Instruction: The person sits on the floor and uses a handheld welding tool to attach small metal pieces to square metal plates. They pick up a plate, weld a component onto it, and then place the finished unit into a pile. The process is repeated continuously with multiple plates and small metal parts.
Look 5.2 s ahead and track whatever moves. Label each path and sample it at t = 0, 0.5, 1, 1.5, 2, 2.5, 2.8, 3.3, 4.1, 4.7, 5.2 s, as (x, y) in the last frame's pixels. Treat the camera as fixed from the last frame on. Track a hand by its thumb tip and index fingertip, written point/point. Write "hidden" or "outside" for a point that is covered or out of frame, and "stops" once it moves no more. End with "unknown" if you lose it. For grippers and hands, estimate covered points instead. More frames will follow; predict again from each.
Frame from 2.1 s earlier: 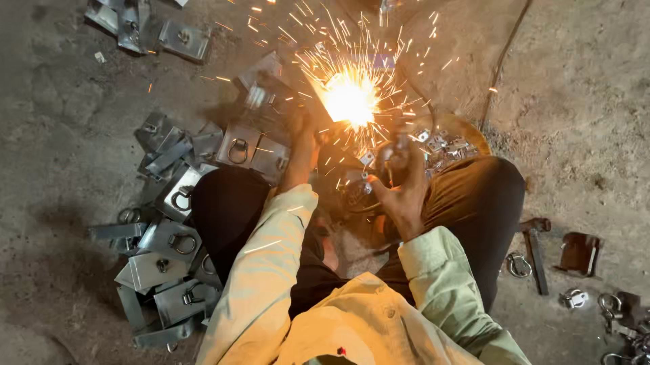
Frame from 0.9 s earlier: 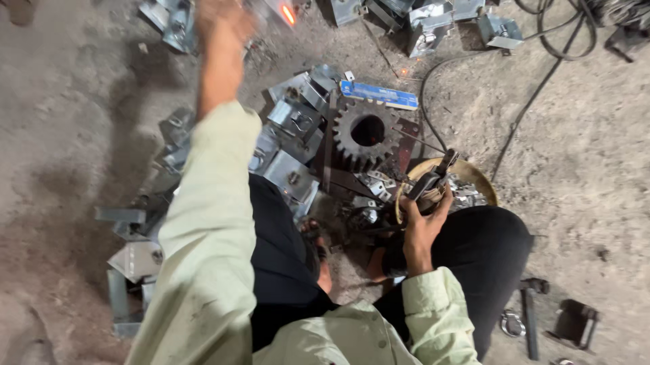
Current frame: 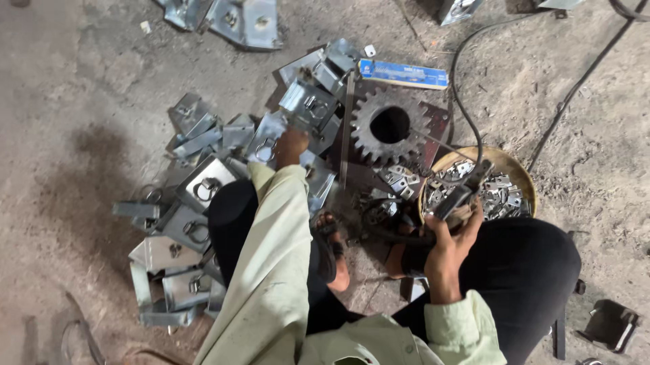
welding electrode holder: (457, 201) (462, 196) (462, 195) (477, 211) (491, 203) (497, 206) (503, 205) (503, 206) (429, 195) (403, 199) (406, 198)
square metal plate with ring: (316, 182) (316, 182) (320, 184) (355, 151) (387, 115) (394, 112) stops
left hand: (308, 130)/(293, 129) (313, 133)/(291, 134) (320, 155)/(312, 158) (321, 116)/(326, 116) (336, 100)/(338, 97) (348, 159)/(344, 159) (386, 176)/(380, 168) (376, 174)/(372, 168) (355, 140)/(352, 145) (360, 139)/(360, 143) (346, 135)/(349, 135)
right hand: (431, 219)/(470, 192) (437, 213)/(469, 189) (436, 211)/(472, 190) (452, 222)/(489, 206) (457, 216)/(492, 200) (475, 211)/(501, 200) (477, 212)/(499, 201) (479, 213)/(498, 204) (397, 214)/(450, 191) (379, 218)/(428, 187) (382, 218)/(432, 186)

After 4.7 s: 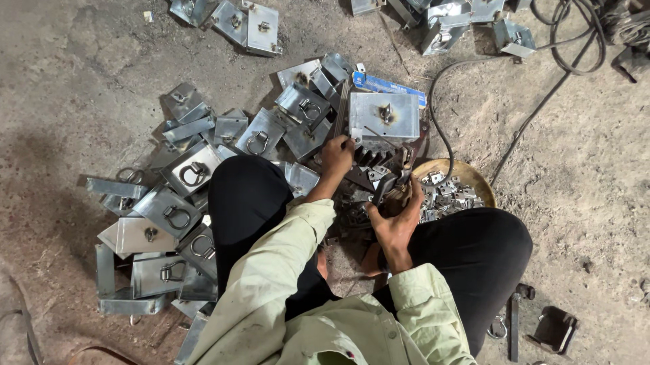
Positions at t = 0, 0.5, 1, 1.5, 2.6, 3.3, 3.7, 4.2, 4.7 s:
welding electrode holder: (393, 187) (396, 185) (394, 187) (394, 188) (398, 193) (437, 187) (440, 197) (462, 210) (451, 198)
square metal plate with ring: (384, 116) (384, 116) (384, 116) (384, 116) (384, 116) (384, 116) (384, 116) (379, 128) (389, 108)
small metal tab with hole: (355, 134) (346, 128) (356, 136) (357, 137) hidden (360, 142) (360, 140) (360, 161) (403, 138)
left hand: (352, 138)/(351, 143) (339, 134)/(342, 136) (352, 139)/(351, 140) (354, 139)/(353, 141) (353, 142)/(350, 143) (354, 140)/(353, 141) (352, 137)/(348, 140) (337, 101)/(338, 112) (358, 130)/(360, 128)
right hand: (370, 204)/(415, 176) (373, 203)/(418, 176) (372, 204)/(417, 175) (371, 204)/(416, 176) (373, 203)/(414, 174) (419, 197)/(443, 181) (454, 200)/(435, 188) (475, 214)/(455, 201) (425, 212)/(468, 198)

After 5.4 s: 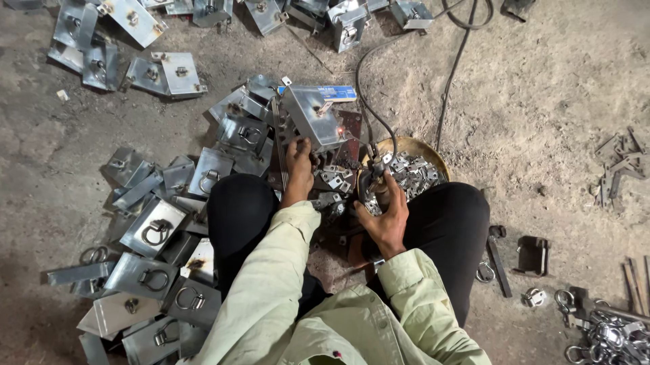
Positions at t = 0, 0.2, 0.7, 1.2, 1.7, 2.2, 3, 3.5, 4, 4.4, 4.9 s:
welding electrode holder: (373, 179) (369, 183) (368, 186) (368, 183) (383, 179) (419, 168) (432, 163) (437, 161) (435, 159) (434, 163) (396, 167)
small metal tab with hole: (345, 135) (346, 133) hidden hidden hidden (343, 95) (346, 93) (339, 90) stops
small metal tab with hole: hidden hidden hidden hidden hidden hidden hidden hidden hidden (337, 169) (290, 155)
left hand: (308, 139)/(307, 137) (309, 138)/(309, 136) (309, 143)/(307, 135) (311, 136)/(314, 136) (312, 137)/(311, 132) (328, 138)/(324, 132) (334, 139)/(333, 142) (337, 170)/(332, 172) (347, 183)/(351, 176) (344, 170)/(339, 165) (297, 155)/(292, 151)
right hand: (358, 203)/(389, 170) (357, 203)/(385, 169) (354, 202)/(377, 166) (355, 200)/(380, 165) (362, 193)/(397, 164) (399, 180)/(434, 165) (416, 176)/(444, 161) (420, 174)/(445, 162) (420, 170)/(445, 159) (420, 176)/(444, 164) (381, 189)/(411, 167)

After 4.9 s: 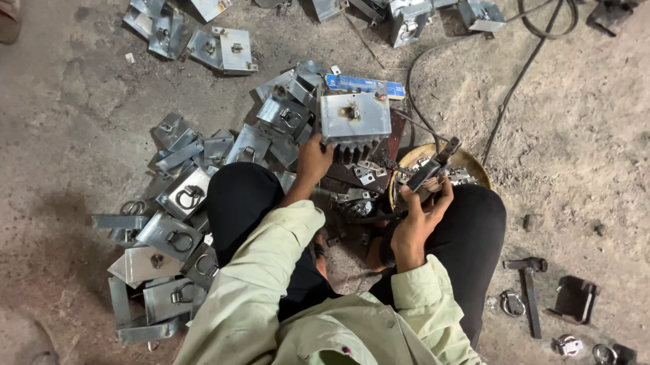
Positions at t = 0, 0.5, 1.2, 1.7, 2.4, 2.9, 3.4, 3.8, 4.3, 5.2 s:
welding electrode holder: (428, 171) (397, 167) (371, 178) (367, 181) (368, 187) (368, 187) (374, 179) (409, 165) (419, 161) (396, 168)
square metal plate with ring: (355, 116) (355, 116) (355, 116) (355, 116) (355, 116) (355, 116) (355, 116) (355, 116) (359, 116) (329, 101)
small metal tab with hole: (325, 143) (337, 137) (337, 138) (337, 138) hidden hidden hidden (339, 136) (339, 144) (356, 121)
left hand: (332, 144)/(328, 139) (337, 142)/(331, 140) (333, 141)/(334, 142) (333, 139)/(334, 142) (333, 142)/(332, 140) (334, 140)/(322, 137) (333, 141)/(331, 141) (331, 137)/(332, 143) (319, 95)/(320, 94) (328, 132)/(328, 132)
right hand: (408, 189)/(443, 174) (376, 185)/(411, 165) (353, 196)/(391, 168) (349, 196)/(385, 168) (347, 200)/(382, 171) (347, 200)/(377, 168) (353, 193)/(390, 165) (390, 178)/(423, 165) (397, 177)/(433, 164) (372, 185)/(414, 159)

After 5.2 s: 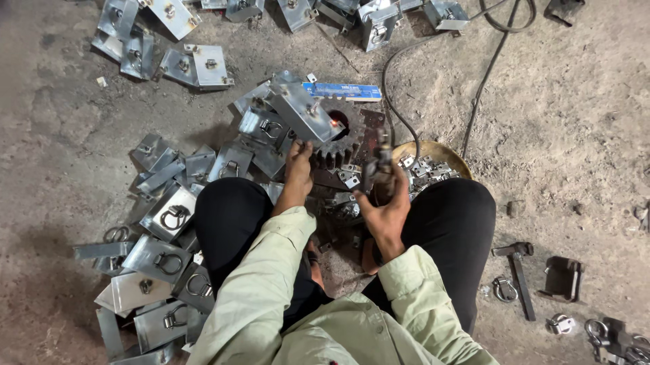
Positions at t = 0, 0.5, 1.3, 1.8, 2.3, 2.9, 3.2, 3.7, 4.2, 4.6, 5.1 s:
welding electrode holder: (379, 172) (361, 179) (354, 182) (354, 180) (361, 179) (401, 163) (400, 162) (403, 165) (421, 162) (420, 148) (418, 155)
square metal plate with ring: (307, 112) (298, 120) (298, 117) (291, 124) (294, 117) (295, 124) outside hidden hidden hidden hidden
square metal plate with ring: (264, 126) (264, 126) (264, 126) (264, 126) (264, 126) (264, 126) (264, 126) (264, 126) (264, 126) (271, 114) (264, 91)
left hand: (309, 142)/(309, 142) (300, 147)/(301, 147) (303, 144)/(294, 132) (304, 149)/(304, 140) (304, 139)/(305, 138) (304, 135)/(305, 131) (158, 37)/(144, 13) (331, 195)/(331, 182) (284, 140)/(278, 135) (292, 141)/(287, 135) (263, 99)/(253, 91)
right hand: (357, 192)/(395, 161) (347, 199)/(374, 161) (343, 197)/(365, 160) (344, 196)/(364, 158) (345, 194)/(369, 160) (381, 181)/(414, 162) (387, 183)/(416, 164) (389, 180)/(416, 164) (406, 174)/(429, 155) (408, 165)/(427, 148) (405, 171)/(427, 151)

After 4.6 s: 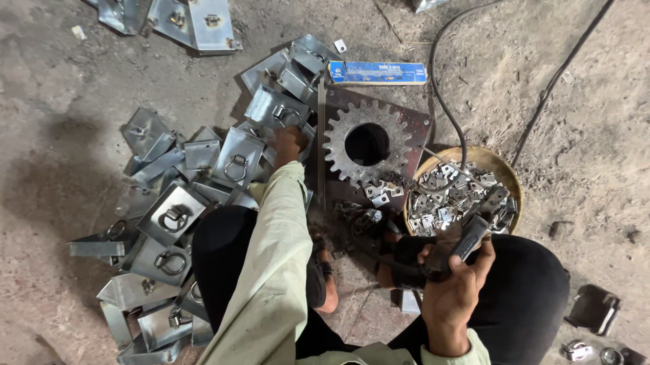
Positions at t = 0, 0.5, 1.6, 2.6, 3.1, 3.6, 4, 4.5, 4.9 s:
welding electrode holder: (473, 233) (469, 245) (497, 242) (488, 231) (412, 227) (375, 235) (375, 234) (375, 238) (379, 242)
square metal plate with ring: (278, 111) (271, 102) (373, 143) stops
small metal tab with hole: hidden hidden hidden (364, 187) (333, 160) (338, 161) (341, 160) hidden hidden
left hand: (301, 139)/(296, 131) (269, 105)/(256, 94) (343, 185)/(339, 181) (370, 195)/(362, 186) (333, 165)/(332, 172) (333, 165)/(334, 168) (335, 164)/(332, 163) (334, 161)/(333, 158) (337, 158)/(325, 155)
right hand: (455, 260)/(481, 229) (451, 267)/(481, 236) (479, 263)/(504, 234) (469, 255)/(493, 229) (391, 245)/(433, 219) (353, 250)/(400, 221) (351, 249)/(397, 219) stops

